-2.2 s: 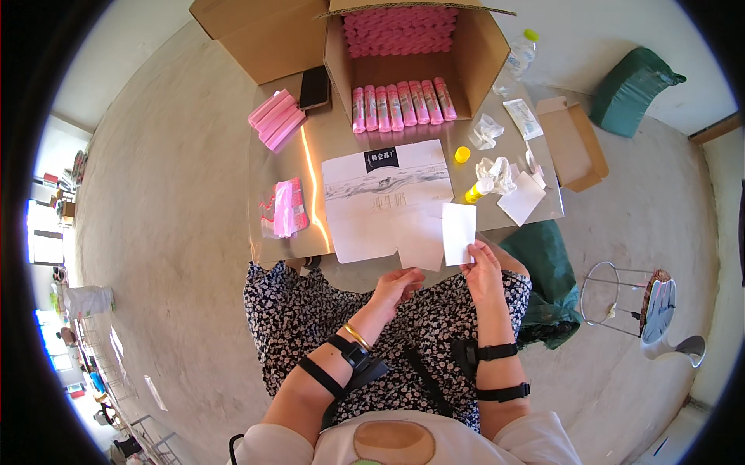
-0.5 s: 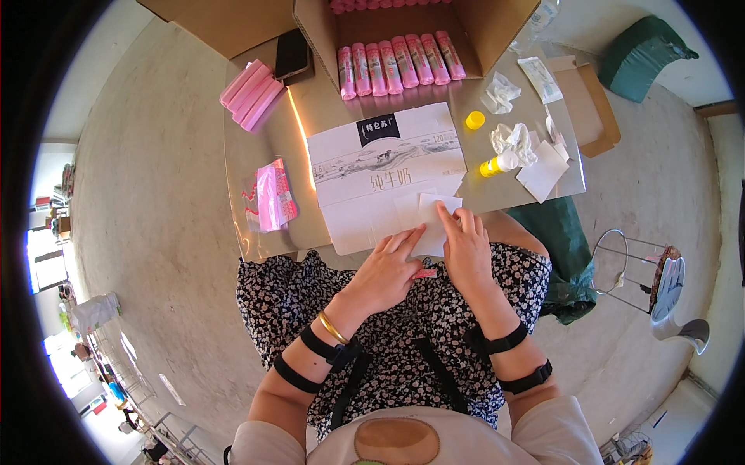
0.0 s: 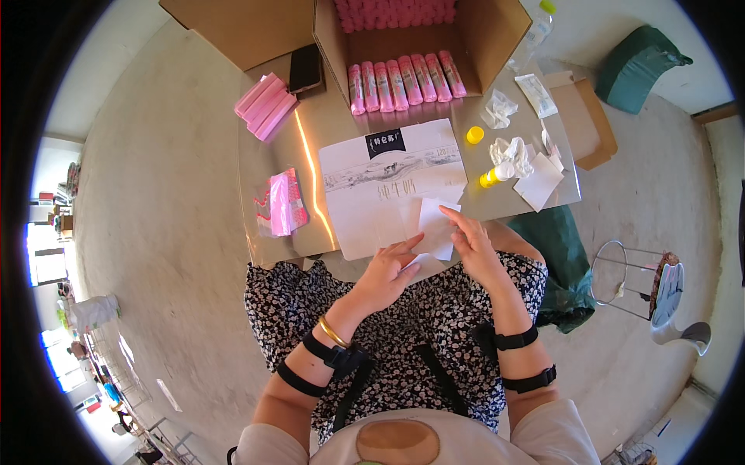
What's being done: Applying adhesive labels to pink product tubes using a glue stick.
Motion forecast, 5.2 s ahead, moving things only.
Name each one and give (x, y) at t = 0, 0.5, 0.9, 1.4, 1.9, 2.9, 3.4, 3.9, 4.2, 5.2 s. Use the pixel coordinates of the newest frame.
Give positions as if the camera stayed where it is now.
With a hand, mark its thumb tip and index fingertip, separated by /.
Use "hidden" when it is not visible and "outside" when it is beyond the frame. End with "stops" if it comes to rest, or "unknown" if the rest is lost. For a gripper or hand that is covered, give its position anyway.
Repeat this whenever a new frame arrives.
pink printed label with white back: (427, 267) (409, 293) (413, 333) (397, 344) (314, 304) (287, 296) (293, 301) (343, 432) (355, 455) outside
pink product tube: (281, 203) (281, 203) (281, 203) (281, 203) (281, 203) (288, 204) (301, 276) outside outside outside
left hand: (417, 267)/(426, 243) (407, 283)/(415, 262) (415, 333)/(422, 297) (394, 345)/(407, 315) (307, 303)/(304, 283) (281, 295)/(283, 283) (285, 306)/(284, 281) (325, 464)/(329, 405) outside/(362, 434) outside
right hand: (455, 236)/(446, 210) (437, 294)/(422, 266) (434, 342)/(414, 320) (451, 354)/(451, 329) (354, 248)/(351, 223) (316, 204)/(291, 177) (343, 258)/(344, 207) (419, 429)/(465, 390) outside/(499, 449) outside/(504, 464)

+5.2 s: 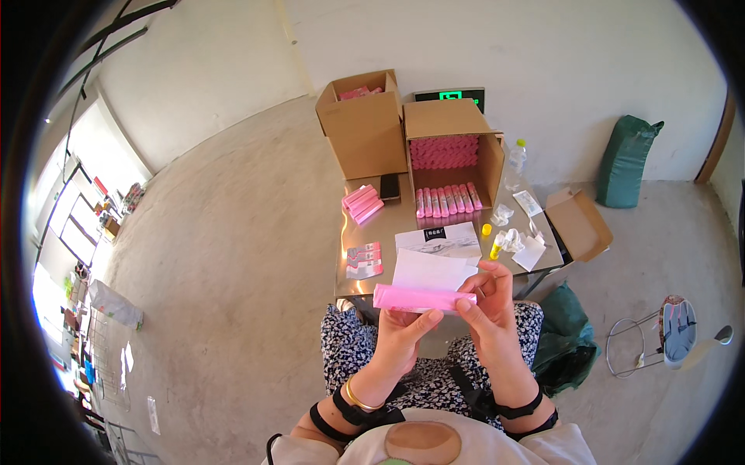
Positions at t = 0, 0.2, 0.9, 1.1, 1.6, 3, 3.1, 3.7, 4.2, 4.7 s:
pink printed label with white back: (424, 281) (425, 283) (425, 275) (419, 267) (433, 271) (444, 303) (444, 306) (450, 316) (447, 311) (454, 299)
pink product tube: (424, 299) (425, 301) (427, 293) (421, 285) (441, 287) (444, 299) (443, 301) (450, 312) (448, 305) (454, 297)
left hand: (437, 315)/(425, 289) (436, 317)/(427, 292) (432, 297)/(424, 276) (424, 287)/(415, 269) (431, 286)/(427, 276) (427, 293)/(434, 286) (427, 292)/(435, 288) (436, 309)/(446, 301) (426, 296)/(436, 292) (435, 286)/(444, 281)
right hand: (460, 302)/(483, 261) (462, 300)/(483, 260) (462, 292)/(480, 251) (467, 285)/(483, 250) (457, 291)/(482, 245) (474, 289)/(482, 255) (476, 290)/(482, 255) (480, 298)/(489, 265) (470, 302)/(486, 263) (479, 290)/(489, 255)

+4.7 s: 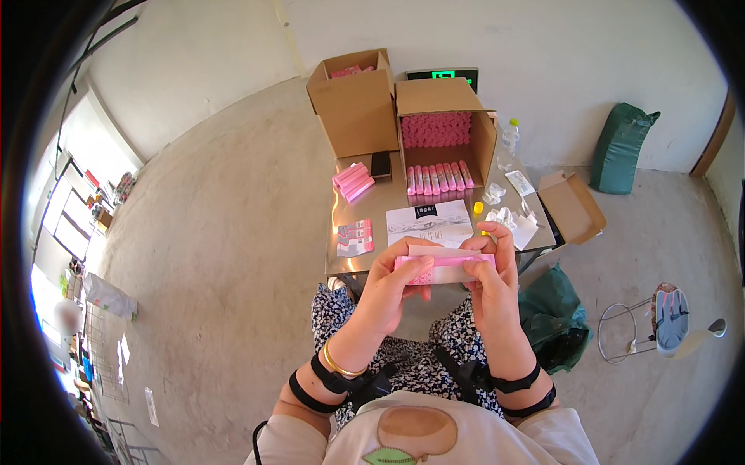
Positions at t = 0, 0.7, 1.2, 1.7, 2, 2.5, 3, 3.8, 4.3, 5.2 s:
pink printed label with white back: (445, 271) (442, 265) (443, 272) (442, 283) (438, 286) (427, 296) (428, 300) (435, 308) (449, 301) (445, 302)
pink product tube: (445, 267) (442, 259) (443, 270) (446, 281) (440, 285) (435, 294) (434, 297) (440, 305) (450, 298) (445, 301)
left hand: (425, 257)/(435, 252) (413, 256)/(424, 248) (411, 259)/(421, 256) (400, 255)/(410, 259) (393, 258)/(396, 253) (380, 261)/(386, 257) (373, 272)/(384, 265) (388, 289)/(399, 264) (426, 319)/(424, 249) (391, 297)/(392, 252)
right hand: (471, 262)/(481, 227) (469, 252)/(483, 215) (472, 261)/(485, 225) (485, 281)/(489, 234) (482, 292)/(492, 242) (468, 312)/(486, 258) (467, 308)/(485, 258) (476, 313)/(497, 278) (488, 302)/(509, 269) (487, 301)/(509, 269)

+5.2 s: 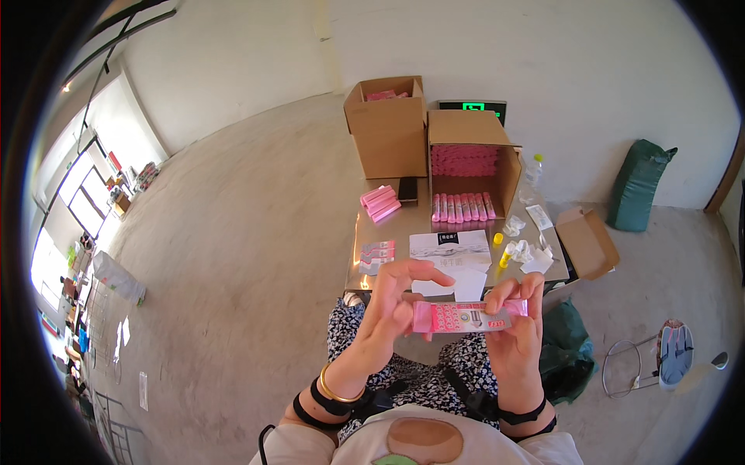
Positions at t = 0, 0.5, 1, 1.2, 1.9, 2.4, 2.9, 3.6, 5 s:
pink printed label with white back: (468, 317) (456, 311) (446, 310) (439, 304) (444, 317) (432, 310) (439, 290) (455, 294) (445, 276)
pink product tube: (468, 316) (454, 307) (443, 307) (439, 303) (445, 318) (432, 310) (440, 292) (455, 297) (445, 279)
left hand: (420, 308)/(424, 269) (446, 317)/(427, 272) (429, 309)/(415, 266) (419, 296)/(408, 259) (407, 316)/(411, 253) (394, 285)/(396, 237) (416, 249)/(419, 222) (455, 240)/(471, 222) (447, 233)/(455, 223)
right hand: (505, 320)/(527, 292) (492, 308)/(504, 280) (485, 311)/(494, 282) (469, 323)/(490, 283) (474, 329)/(492, 314) (456, 334)/(476, 315) (444, 330)/(468, 326) (482, 352)/(492, 299) (512, 262)/(524, 253)

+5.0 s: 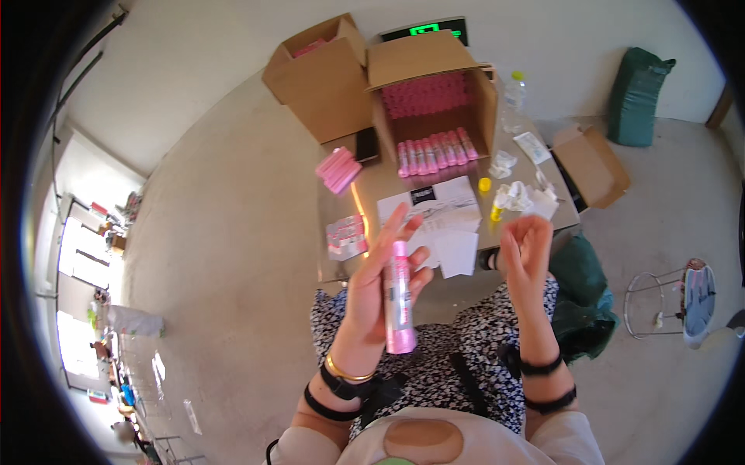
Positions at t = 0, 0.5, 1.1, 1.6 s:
pink printed label with white back: (399, 293) (385, 284) (391, 324) (383, 371)
pink product tube: (399, 298) (386, 287) (392, 328) (384, 374)
yellow and white glue stick: (497, 209) (504, 202) (425, 389) (414, 388)
left hand: (388, 236)/(406, 206) (371, 235)/(394, 214) (365, 270)/(381, 228) (353, 315)/(378, 251)
right hand: (501, 238)/(517, 221) (491, 208)/(505, 199) (403, 402)/(408, 341) (382, 400)/(387, 342)

